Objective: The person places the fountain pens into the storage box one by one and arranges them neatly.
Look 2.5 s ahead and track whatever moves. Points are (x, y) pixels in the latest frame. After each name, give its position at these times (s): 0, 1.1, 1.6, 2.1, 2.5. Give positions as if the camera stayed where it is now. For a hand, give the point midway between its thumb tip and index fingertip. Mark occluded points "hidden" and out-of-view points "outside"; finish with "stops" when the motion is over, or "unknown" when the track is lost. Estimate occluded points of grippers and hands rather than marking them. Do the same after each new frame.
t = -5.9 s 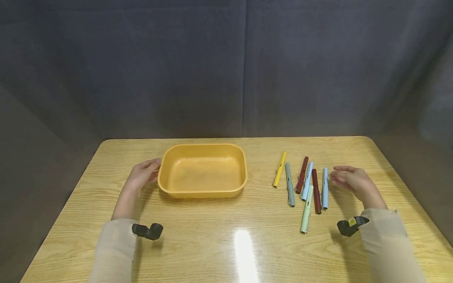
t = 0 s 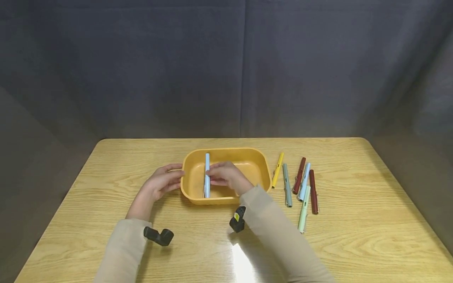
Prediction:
light blue fountain pen: (207, 175) (198, 178) stops
right hand: (209, 170) (201, 174) (201, 176) (202, 176) (205, 173)

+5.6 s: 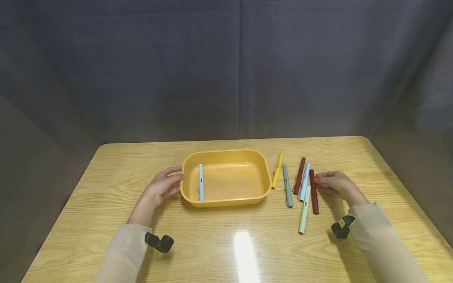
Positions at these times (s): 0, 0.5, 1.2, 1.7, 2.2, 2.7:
dark red fountain pen: (314, 192) (314, 192) (319, 191) (322, 188) (325, 181) (316, 164)
right hand: (311, 177) (308, 179) (312, 178) (317, 175) (318, 170) (310, 154)

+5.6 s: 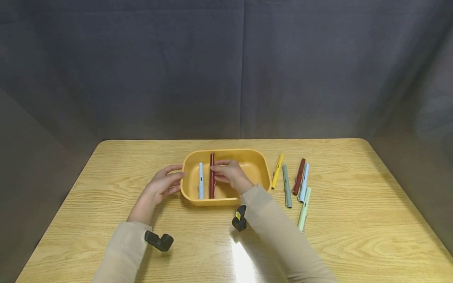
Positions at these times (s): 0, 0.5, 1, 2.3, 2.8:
right hand: (214, 165) (211, 167) (211, 170) (208, 174) (211, 170)

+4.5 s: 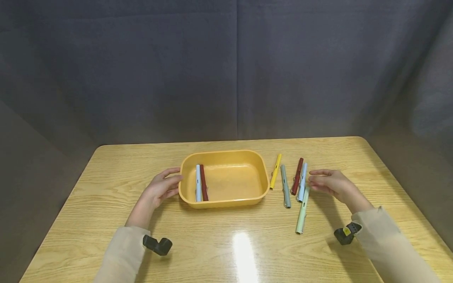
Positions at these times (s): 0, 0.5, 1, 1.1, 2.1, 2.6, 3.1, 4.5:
pale green fountain pen: (303, 210) (303, 210) (303, 210) (303, 210) (305, 210) (308, 207) (312, 206) (303, 169)
right hand: (305, 174) (308, 181) (307, 185) (307, 186) (303, 188) (305, 188) (306, 190) (299, 155)

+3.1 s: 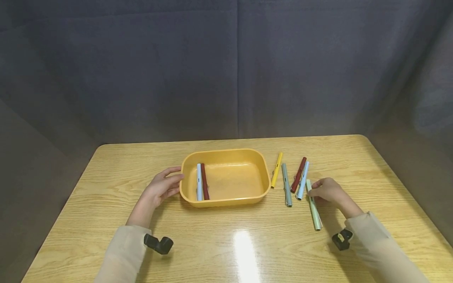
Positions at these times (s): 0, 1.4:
pale green fountain pen: (313, 204) (304, 168)
right hand: (307, 189) (300, 154)

